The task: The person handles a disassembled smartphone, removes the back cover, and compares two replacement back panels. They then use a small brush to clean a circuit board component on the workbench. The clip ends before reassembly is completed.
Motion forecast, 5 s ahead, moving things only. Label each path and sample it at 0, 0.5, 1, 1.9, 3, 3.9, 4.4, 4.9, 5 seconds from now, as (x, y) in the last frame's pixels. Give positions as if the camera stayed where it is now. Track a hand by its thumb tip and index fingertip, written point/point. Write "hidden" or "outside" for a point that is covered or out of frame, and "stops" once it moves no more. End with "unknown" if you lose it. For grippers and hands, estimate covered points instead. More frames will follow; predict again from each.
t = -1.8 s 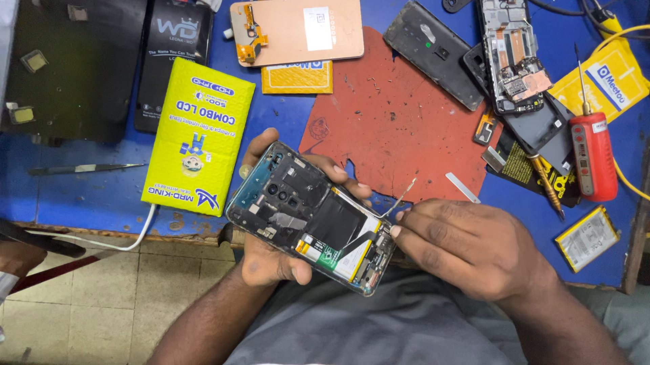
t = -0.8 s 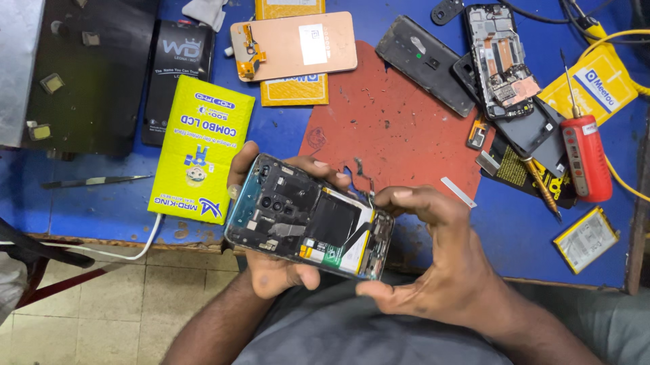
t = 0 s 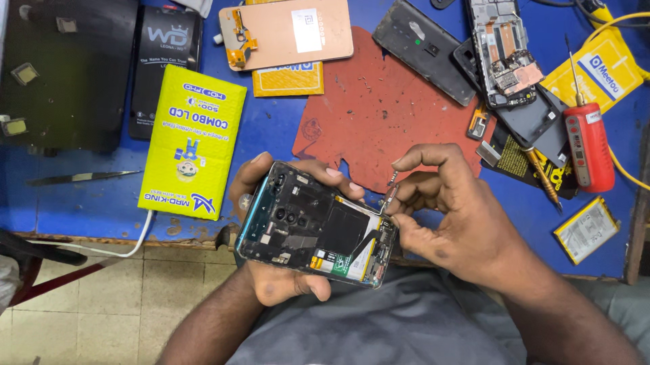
opened teal smartphone: (315, 224) (313, 225) (311, 225) (314, 226) (353, 162) (406, 138) (379, 167) (373, 168) (373, 165)
pink-backed display panel: hidden hidden hidden hidden (305, 187) (272, 168) (266, 165) (263, 163) (245, 167)
left hand: (327, 300)/(268, 157) (323, 298)/(265, 158) (318, 297)/(266, 156) (324, 300)/(266, 161) (315, 227)/(259, 119) (190, 176)/(268, 109) (179, 174)/(266, 106) (178, 166)/(260, 110) (182, 166)/(246, 116)
right hand: (398, 221)/(404, 166) (397, 227)/(398, 164) (396, 227)/(395, 163) (392, 220)/(401, 178) (419, 218)/(402, 144) (446, 197)/(461, 165) (408, 213)/(440, 184) (406, 222)/(434, 186) (424, 204)/(452, 185)

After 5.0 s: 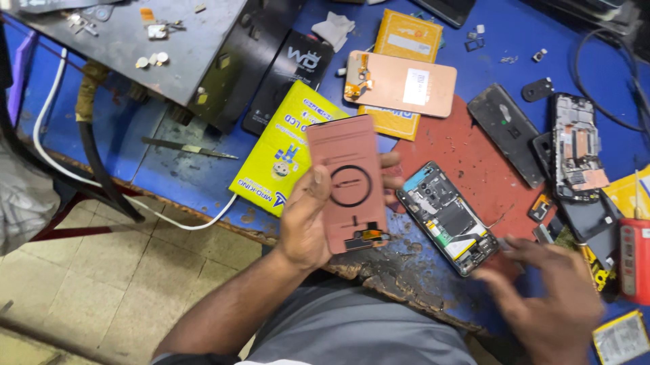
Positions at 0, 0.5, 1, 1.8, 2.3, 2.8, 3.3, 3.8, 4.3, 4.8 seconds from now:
pink-backed display panel: (348, 184) (324, 180) (313, 179) (386, 90) stops
copper-backed display panel: (400, 84) (400, 84) (438, 112) (514, 201) (542, 191) (514, 119) (501, 104) (500, 101) (513, 109) (508, 129)
left hand: (322, 169)/(373, 143) (326, 169)/(344, 150) (314, 170)/(325, 148) (397, 94)/(411, 36) (510, 216)/(524, 187) (490, 158)/(490, 138) (472, 129)/(484, 123) (474, 129)/(484, 121) (481, 137)/(489, 126) (488, 160)/(493, 148)
right hand: (483, 265)/(516, 254) (431, 108)/(455, 52) (467, 122)/(480, 97) (566, 181)/(574, 156) (593, 168)/(618, 137) (500, 192)/(538, 174) (503, 205)/(511, 194) (504, 205)/(501, 195) (506, 200)/(514, 190) (523, 199)/(536, 189)

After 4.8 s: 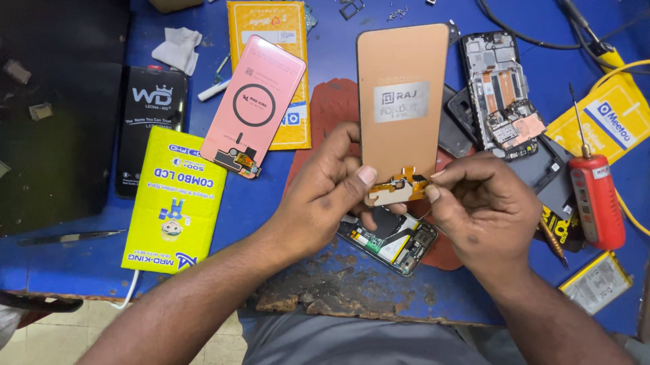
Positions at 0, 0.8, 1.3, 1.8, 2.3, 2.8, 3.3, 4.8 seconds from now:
left hand: (372, 169)/(383, 145) (385, 183)/(379, 143) (381, 181)/(377, 138) (381, 181)/(376, 140) (379, 183)/(378, 143) (379, 182)/(376, 140) (380, 182)/(379, 142) (372, 171)/(379, 133)

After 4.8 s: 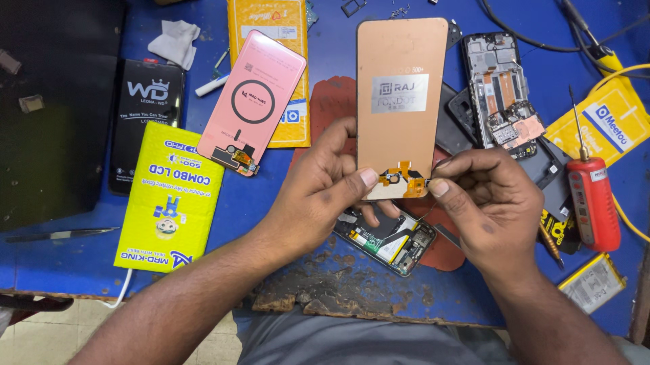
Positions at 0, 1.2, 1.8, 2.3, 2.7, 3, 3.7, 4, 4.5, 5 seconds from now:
copper-backed display panel: (400, 105) (410, 102) (410, 102) (410, 102) (408, 102) (410, 101) (409, 101) (410, 101) (426, 110) (430, 109)
left hand: (373, 170)/(381, 132) (371, 171)/(380, 121) (373, 169)/(382, 120) (373, 170)/(383, 120) (371, 168)/(378, 114) (371, 168)/(381, 115) (371, 168)/(376, 113) (370, 169)/(379, 116) (381, 181)/(389, 125) (378, 174)/(390, 122)
right hand: (439, 183)/(449, 168) (440, 183)/(452, 169) (439, 183)/(453, 169) (439, 183)/(452, 169) (439, 182)/(453, 174) (440, 182)/(453, 174) (439, 181)/(451, 172) (439, 181)/(451, 173) (452, 186)/(460, 174) (458, 199)/(465, 189)

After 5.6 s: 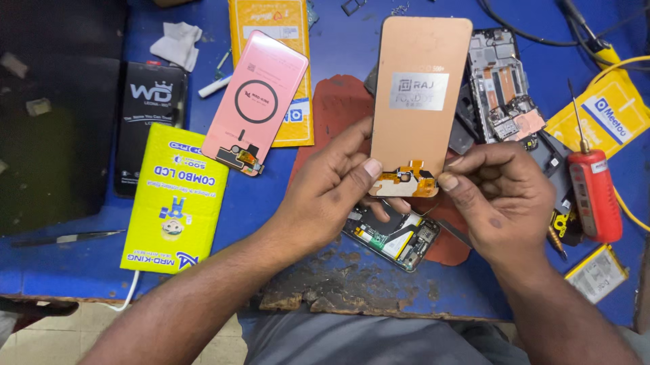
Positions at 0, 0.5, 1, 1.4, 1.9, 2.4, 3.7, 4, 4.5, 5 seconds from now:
pink-backed display panel: (255, 102) (255, 102) (255, 102) (263, 94) (264, 85) (273, 89) stops
copper-backed display panel: (417, 104) (426, 108) (450, 114) (505, 106) (501, 105) (488, 103) (491, 104) (487, 107) stops
left hand: (376, 163)/(387, 113) (397, 184)/(395, 120) (392, 178)/(395, 121) (262, 112)/(200, 31) (265, 99)/(256, 71) (273, 101)/(265, 75) stops
right hand: (449, 176)/(463, 163) (434, 190)/(472, 149) (430, 191)/(458, 135) (474, 189)/(510, 146) (474, 187)/(512, 144) (465, 186)/(500, 136) stops

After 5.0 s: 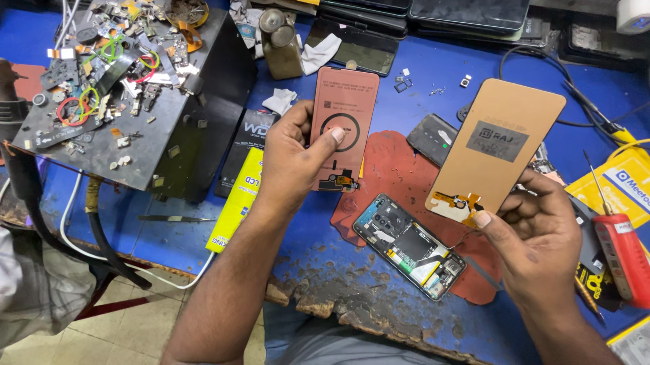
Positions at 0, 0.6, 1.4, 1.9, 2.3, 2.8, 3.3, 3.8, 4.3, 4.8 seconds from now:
pink-backed display panel: (340, 130) (339, 132) (335, 130) (332, 148) stops
copper-backed display panel: (494, 153) (493, 152) (501, 150) (498, 147) (483, 149) (442, 193) (284, 207) (320, 210) (354, 141) (390, 89)
left hand: (340, 131)/(338, 119) (340, 129)/(342, 113) (334, 124)/(332, 103) (314, 123)/(305, 90) (397, 159)/(403, 129) (427, 238)/(432, 193) (290, 246)/(279, 203) (324, 250)/(310, 203) (343, 175)/(332, 118) (390, 110)/(392, 79)
right hand: (482, 214)/(507, 174) (480, 214)/(506, 175) (487, 214)/(511, 178) (483, 213)/(508, 173) (476, 215)/(500, 175) (472, 222)/(468, 193) (398, 287)/(403, 222) (399, 279)/(408, 218) (457, 188)/(460, 168) (454, 193)/(458, 175)

